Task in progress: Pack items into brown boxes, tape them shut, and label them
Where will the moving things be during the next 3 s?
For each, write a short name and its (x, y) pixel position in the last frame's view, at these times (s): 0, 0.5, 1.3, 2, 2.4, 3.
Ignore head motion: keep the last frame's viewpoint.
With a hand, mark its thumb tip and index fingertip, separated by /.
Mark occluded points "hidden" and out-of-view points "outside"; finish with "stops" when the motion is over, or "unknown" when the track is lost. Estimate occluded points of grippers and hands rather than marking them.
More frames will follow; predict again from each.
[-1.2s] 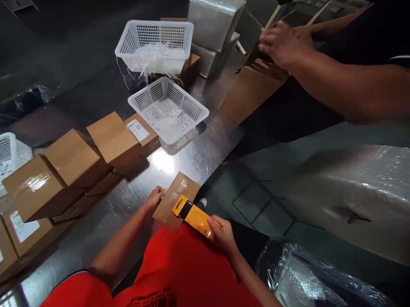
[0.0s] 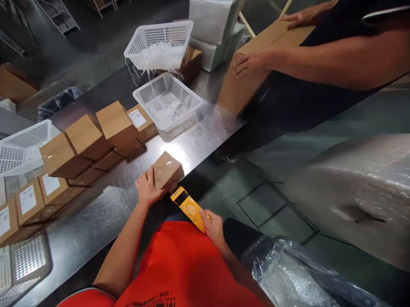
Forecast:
yellow tape dispenser: (190, 209) (155, 170) (189, 210) (165, 172) (167, 176) (187, 193)
small brown cardboard box: (166, 173) (150, 163) (164, 172) (151, 159) (158, 158) (160, 170)
left hand: (164, 186)/(150, 166) (141, 161)/(139, 156) (161, 191)/(151, 164) (141, 158)/(145, 154) (155, 176)/(146, 152) (149, 177)/(145, 157)
right hand: (199, 208)/(203, 221) (161, 166)/(165, 180) (196, 205)/(200, 221) (174, 172)/(178, 184) (177, 176)/(180, 188) (192, 190)/(195, 202)

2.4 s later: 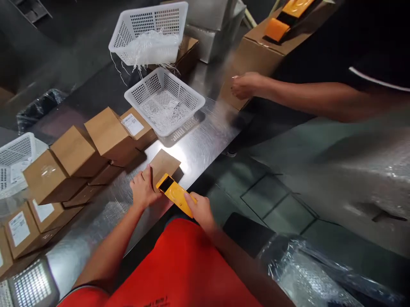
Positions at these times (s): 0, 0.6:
yellow tape dispenser: (176, 194) (199, 211)
small brown cardboard box: (163, 171) (166, 184)
right hand: (187, 195)/(193, 208) (205, 207)/(210, 220)

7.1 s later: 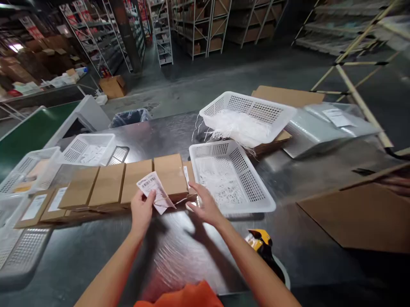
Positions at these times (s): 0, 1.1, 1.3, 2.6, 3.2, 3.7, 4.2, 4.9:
strip of shipping labels: (156, 193) (110, 221) (88, 254) outside outside outside (68, 303) (58, 300)
white shipping label: hidden hidden hidden hidden hidden (45, 280) (97, 246) (90, 225)
left hand: (154, 190)/(152, 189) (107, 220)/(112, 217) (85, 248)/(87, 244) outside outside outside/(5, 299) (78, 271)/(84, 272) (80, 265)/(95, 254)
right hand: (189, 200)/(188, 189) (148, 272)/(146, 274) (165, 270)/(164, 276) (33, 299)/(53, 290) (78, 262)/(92, 256) (60, 262)/(72, 246) (114, 231)/(114, 227) (89, 244)/(95, 228)

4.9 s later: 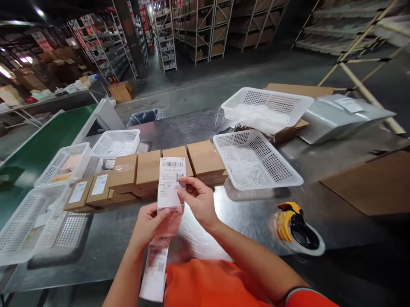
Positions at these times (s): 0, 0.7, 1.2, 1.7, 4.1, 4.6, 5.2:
strip of shipping labels: (163, 230) (181, 219) (182, 242) (158, 238) (184, 226) (180, 194) (168, 209)
white shipping label: (171, 182) (182, 184) (192, 231) (225, 136) (206, 156) stops
white shipping label: hidden hidden hidden hidden (181, 209) (176, 165) (174, 160)
left hand: (172, 209)/(174, 207) (184, 209)/(188, 213) (193, 216)/(197, 221) (165, 229)/(161, 242) (181, 202)/(177, 211) (180, 186)/(182, 191) (165, 206)/(171, 213)
right hand: (178, 192)/(179, 182) (194, 190)/(194, 174) (193, 212)/(182, 217) (239, 135)/(229, 139) (186, 203)/(183, 204) (176, 151)/(177, 154) (170, 166)/(171, 154)

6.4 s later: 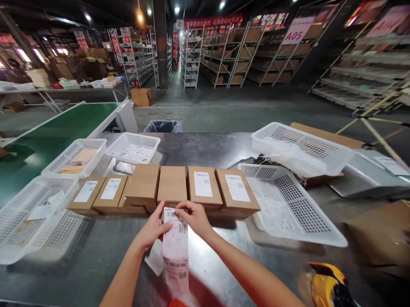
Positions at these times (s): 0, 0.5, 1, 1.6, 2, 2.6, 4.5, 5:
strip of shipping labels: (175, 252) (170, 221) (160, 256) (146, 274) (163, 280) (149, 239) hidden hidden
white shipping label: (175, 230) (173, 183) (173, 176) stops
white shipping label: (177, 275) (172, 213) (160, 253) (147, 266) (164, 266) (150, 237) hidden hidden
left hand: (175, 221)/(170, 202) (168, 211)/(171, 219) (156, 245)/(158, 257) (139, 294)/outside unknown
right hand: (176, 211)/(176, 213) (175, 168)/(174, 170) (161, 183)/(169, 170) (152, 220)/(148, 221) (158, 252)/(161, 242) (148, 225)/(148, 224) (189, 189)/(200, 183) (190, 191)/(200, 183)

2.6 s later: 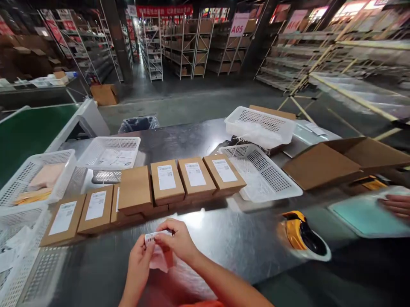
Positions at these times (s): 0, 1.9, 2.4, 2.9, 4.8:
white shipping label: (159, 247) hidden hidden hidden (134, 184)
right hand: (155, 237)/(155, 235) (185, 185)/(192, 176) (185, 186)/(192, 177) unknown

